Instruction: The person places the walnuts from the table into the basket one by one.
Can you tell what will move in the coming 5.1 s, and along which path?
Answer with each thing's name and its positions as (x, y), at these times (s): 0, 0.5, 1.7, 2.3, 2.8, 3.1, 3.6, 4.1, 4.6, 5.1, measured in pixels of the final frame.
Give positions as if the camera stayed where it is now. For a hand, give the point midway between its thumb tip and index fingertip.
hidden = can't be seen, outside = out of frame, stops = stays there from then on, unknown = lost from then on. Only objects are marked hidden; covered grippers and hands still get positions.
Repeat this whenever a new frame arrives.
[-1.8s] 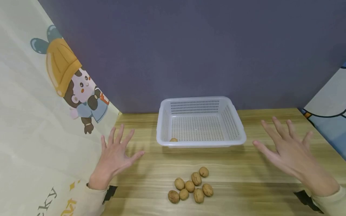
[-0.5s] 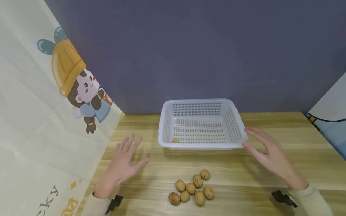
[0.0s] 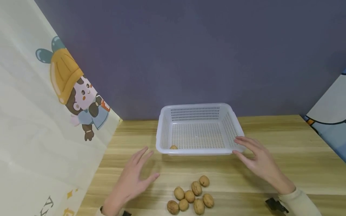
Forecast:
brown walnut: (179, 193) (179, 193) (180, 193) (179, 177) (175, 144) (176, 122) (179, 110) (185, 102) (187, 110) (187, 119)
left hand: (156, 163) (169, 174) (183, 195) (182, 179) (177, 145) (179, 123) (182, 109) (187, 102) (189, 110) (189, 121)

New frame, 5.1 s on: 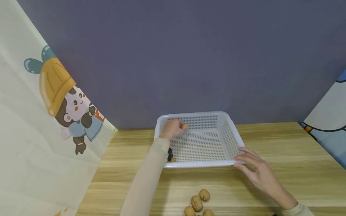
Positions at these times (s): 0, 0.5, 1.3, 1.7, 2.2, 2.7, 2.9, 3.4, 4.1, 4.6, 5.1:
brown walnut: (185, 128) (186, 134) stops
brown walnut: (204, 195) (204, 195) (204, 195) (204, 195) (204, 195) (204, 195) (204, 195) (209, 195) (213, 194) (220, 181) (210, 138)
left hand: (187, 130) (188, 135) (193, 123) (202, 142) (213, 191) (210, 197) (209, 197) (210, 196) (218, 197) (223, 183) (214, 140)

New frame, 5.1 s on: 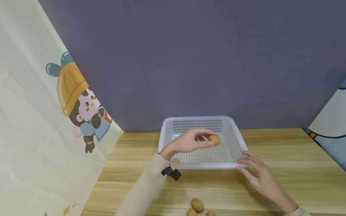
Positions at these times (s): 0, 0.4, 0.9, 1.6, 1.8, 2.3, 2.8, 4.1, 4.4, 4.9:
brown walnut: (214, 140) (210, 129) (199, 123) (203, 136) (201, 138) (200, 140) stops
left hand: (218, 142) (214, 131) (203, 125) (206, 138) (205, 140) (203, 142) (204, 138) (213, 188) (207, 200) (205, 209)

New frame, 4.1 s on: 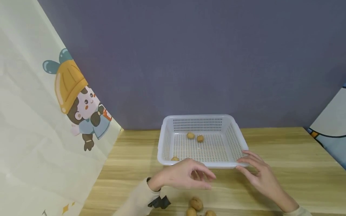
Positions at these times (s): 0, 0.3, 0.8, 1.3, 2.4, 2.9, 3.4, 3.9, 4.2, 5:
brown walnut: (196, 203) (196, 203) (197, 204) (197, 205) (199, 194) (204, 171) (202, 143) (196, 126) (195, 125) (194, 139)
left hand: (214, 184) (208, 197) (206, 206) (203, 209) (204, 196) (208, 173) (205, 144) (199, 126) (198, 126) (197, 140)

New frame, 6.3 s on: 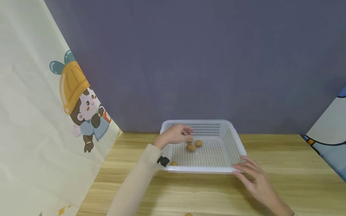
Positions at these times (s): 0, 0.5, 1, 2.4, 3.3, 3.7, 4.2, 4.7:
brown walnut: outside outside outside outside (198, 158) (192, 137) (192, 127) (188, 129)
left hand: (196, 136) (204, 159) (211, 204) outside (203, 160) (196, 139) (196, 128) (193, 129)

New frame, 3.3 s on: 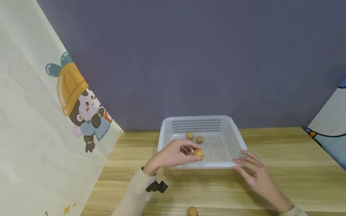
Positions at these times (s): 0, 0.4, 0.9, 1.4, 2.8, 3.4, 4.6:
brown walnut: (198, 155) (192, 134) (192, 124) (188, 126) (185, 142) (186, 147) (186, 147)
left hand: (203, 157) (196, 136) (196, 125) (193, 126) (189, 140) (198, 130) (203, 199)

